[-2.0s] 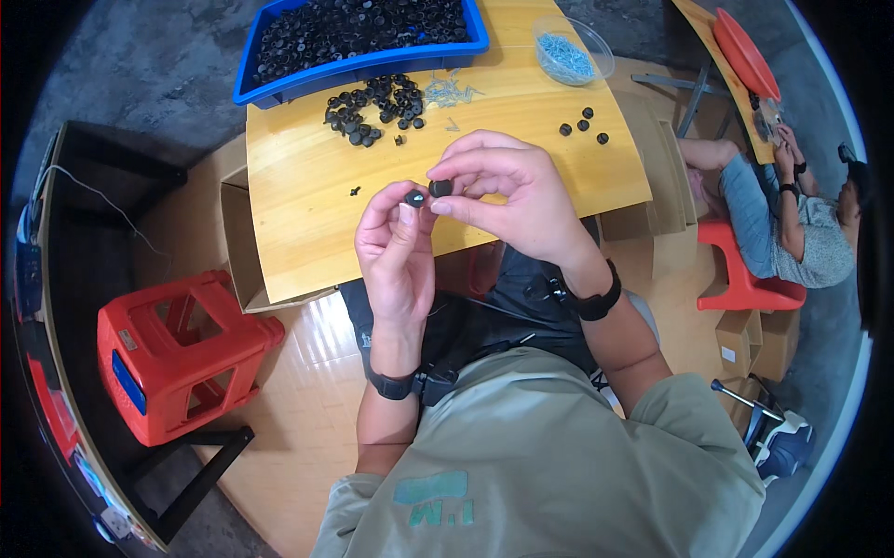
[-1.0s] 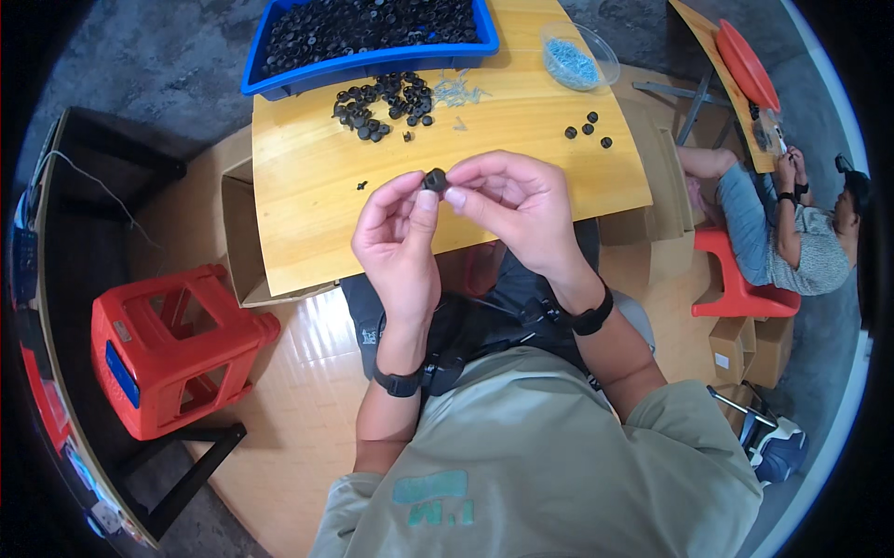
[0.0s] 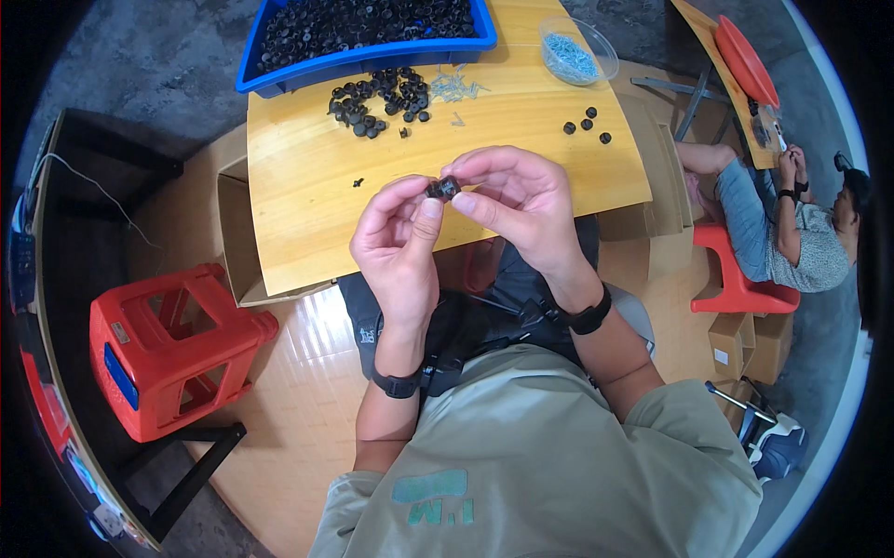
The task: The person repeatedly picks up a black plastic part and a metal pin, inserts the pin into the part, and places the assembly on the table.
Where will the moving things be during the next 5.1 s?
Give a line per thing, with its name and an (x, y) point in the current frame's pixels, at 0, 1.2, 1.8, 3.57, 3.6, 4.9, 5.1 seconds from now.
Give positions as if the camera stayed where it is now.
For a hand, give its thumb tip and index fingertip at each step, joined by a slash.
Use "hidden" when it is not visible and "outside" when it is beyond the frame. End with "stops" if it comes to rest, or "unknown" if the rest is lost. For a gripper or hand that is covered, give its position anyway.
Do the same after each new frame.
black plastic base with pin: (436, 190) (443, 198) (450, 204) (470, 213) (470, 214) (448, 224) (416, 220)
round black plastic cap: (448, 187) (449, 191) (454, 200) (471, 204) (471, 204) (448, 216) (416, 214)
left hand: (437, 203)/(419, 178) (442, 212)/(428, 195) (443, 217)/(435, 198) (473, 230)/(454, 186) (473, 230)/(455, 186) (469, 228)/(457, 179) (439, 219)/(435, 198)
right hand: (464, 199)/(459, 170) (461, 206)/(455, 179) (470, 212)/(460, 192) (471, 222)/(475, 192) (470, 223)/(475, 191) (459, 232)/(452, 202) (440, 230)/(432, 198)

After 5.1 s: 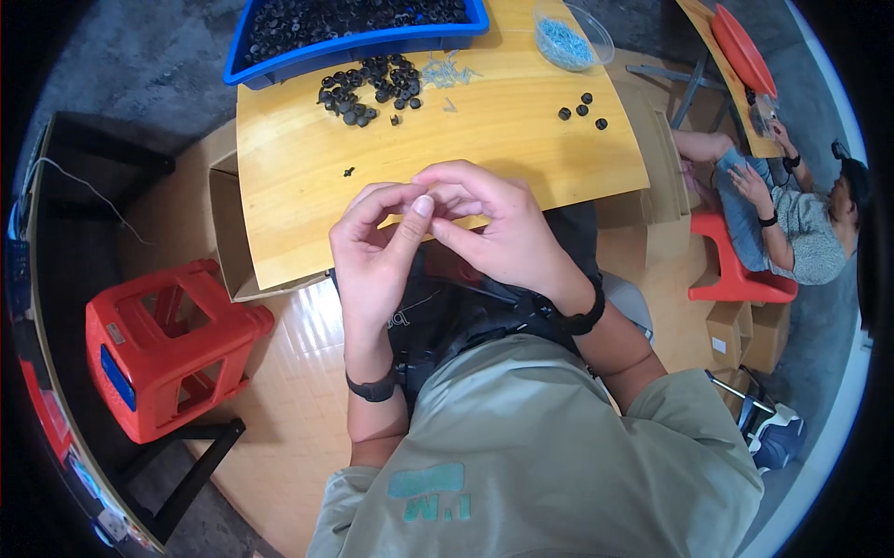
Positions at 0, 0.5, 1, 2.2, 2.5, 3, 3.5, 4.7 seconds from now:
black plastic base with pin: (408, 208) (347, 204) (305, 203) stops
round black plastic cap: (408, 201) (347, 201) (305, 201) stops
black plastic base: hidden hidden (406, 95) (378, 171) (378, 171) (373, 176) (385, 181) (380, 172)
small metal pin: hidden hidden hidden hidden hidden (449, 100) (388, 180) (383, 172)
left hand: (431, 207)/(427, 186) (378, 196)/(376, 196) (316, 193)/(301, 200) (374, 176)/(378, 162) (374, 178)/(375, 160) (362, 184)/(373, 164) (380, 189)/(378, 165) (376, 184)/(378, 160)
right hand: (433, 218)/(423, 185) (409, 212)/(399, 194) (415, 99)/(402, 92) (462, 106)/(465, 99) (457, 113)/(462, 106) (464, 103)/(461, 102) (405, 178)/(395, 174) (406, 129)/(411, 121)

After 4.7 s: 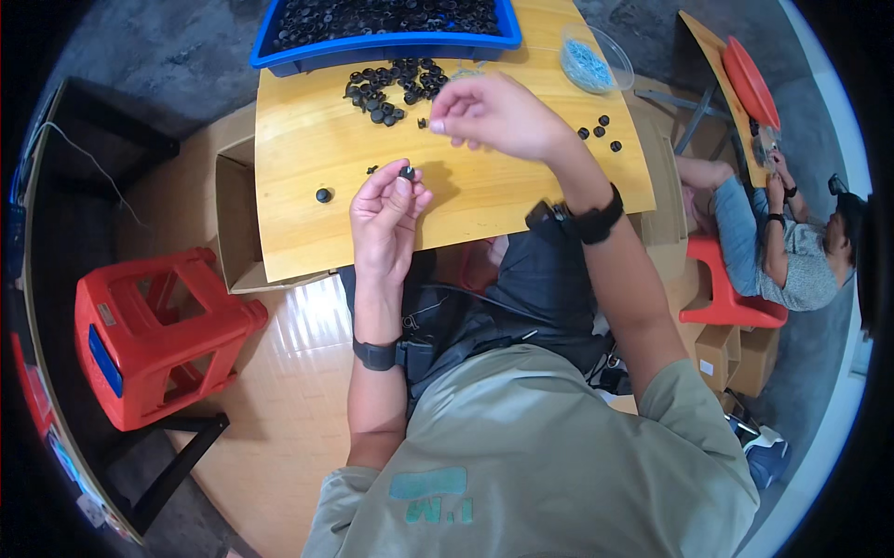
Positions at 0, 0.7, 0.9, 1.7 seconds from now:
round black plastic cap: hidden (397, 70) (397, 70) (436, 169)
right hand: (437, 133)/(440, 126) (412, 75)/(404, 70) (412, 71)/(404, 68) (445, 184)/(427, 159)

